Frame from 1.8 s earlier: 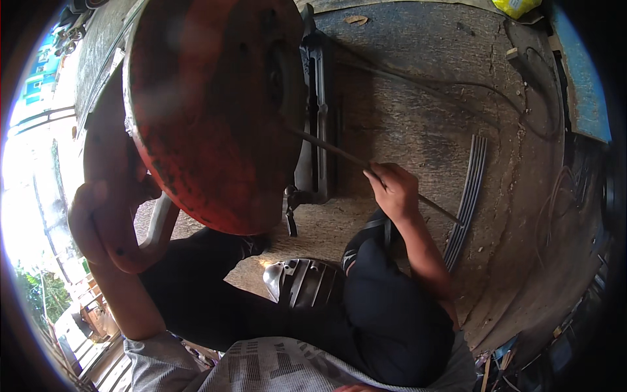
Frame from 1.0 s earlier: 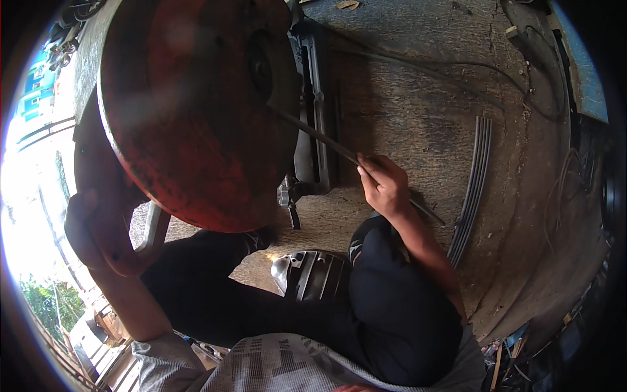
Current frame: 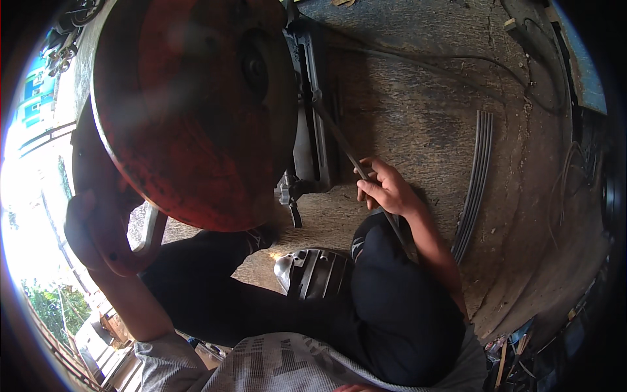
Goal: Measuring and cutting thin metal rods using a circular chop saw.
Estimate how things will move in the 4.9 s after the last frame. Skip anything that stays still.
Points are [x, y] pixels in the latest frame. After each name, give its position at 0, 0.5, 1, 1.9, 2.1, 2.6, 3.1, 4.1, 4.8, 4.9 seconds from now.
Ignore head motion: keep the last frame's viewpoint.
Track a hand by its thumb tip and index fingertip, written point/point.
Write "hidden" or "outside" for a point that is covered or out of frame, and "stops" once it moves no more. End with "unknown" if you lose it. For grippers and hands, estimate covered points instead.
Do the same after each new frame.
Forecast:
thin metal rod: [364, 176] [351, 178] [347, 172] [345, 170] [344, 168] [345, 169] [351, 169] [353, 167] [399, 133] [405, 130]
left hand: [78, 219]/[101, 173] [76, 216]/[100, 172] [76, 212]/[100, 175] [80, 210]/[96, 190] [79, 211]/[94, 191] [80, 211]/[94, 193] [83, 214]/[95, 198] [86, 216]/[94, 201] [89, 209]/[96, 198] [84, 207]/[93, 198]
right hand: [360, 180]/[352, 170] [355, 178]/[338, 177] [348, 171]/[334, 174] [342, 171]/[335, 177] [342, 171]/[338, 180] [341, 174]/[337, 172] [343, 171]/[343, 159] [348, 166]/[347, 167] [395, 133]/[395, 138] [400, 126]/[398, 136]

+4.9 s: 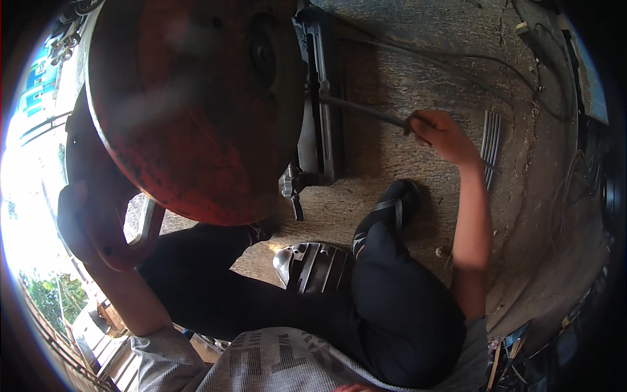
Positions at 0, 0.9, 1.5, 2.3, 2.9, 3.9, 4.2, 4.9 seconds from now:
thin metal rod: [415, 127] [430, 106] [416, 94] [414, 92] [414, 93] [415, 93] [416, 94] [419, 98]
red circular chop saw: [184, 106] [187, 110] [184, 111] [188, 112] [194, 112] [203, 114] [207, 112] [219, 105]
left hand: [82, 195]/[91, 185] [104, 193]/[89, 181] [123, 191]/[100, 169] [204, 154]/[170, 111] [253, 133]/[212, 76] [324, 121]/[272, 34] [346, 120]/[288, 20] [403, 122]/outside
right hand: [411, 122]/[407, 133] [396, 104]/[409, 107] [378, 89]/[399, 92] [377, 88]/[393, 87] [377, 89]/[392, 88] [375, 91]/[393, 90] [375, 90]/[391, 89] [385, 96]/[399, 96]

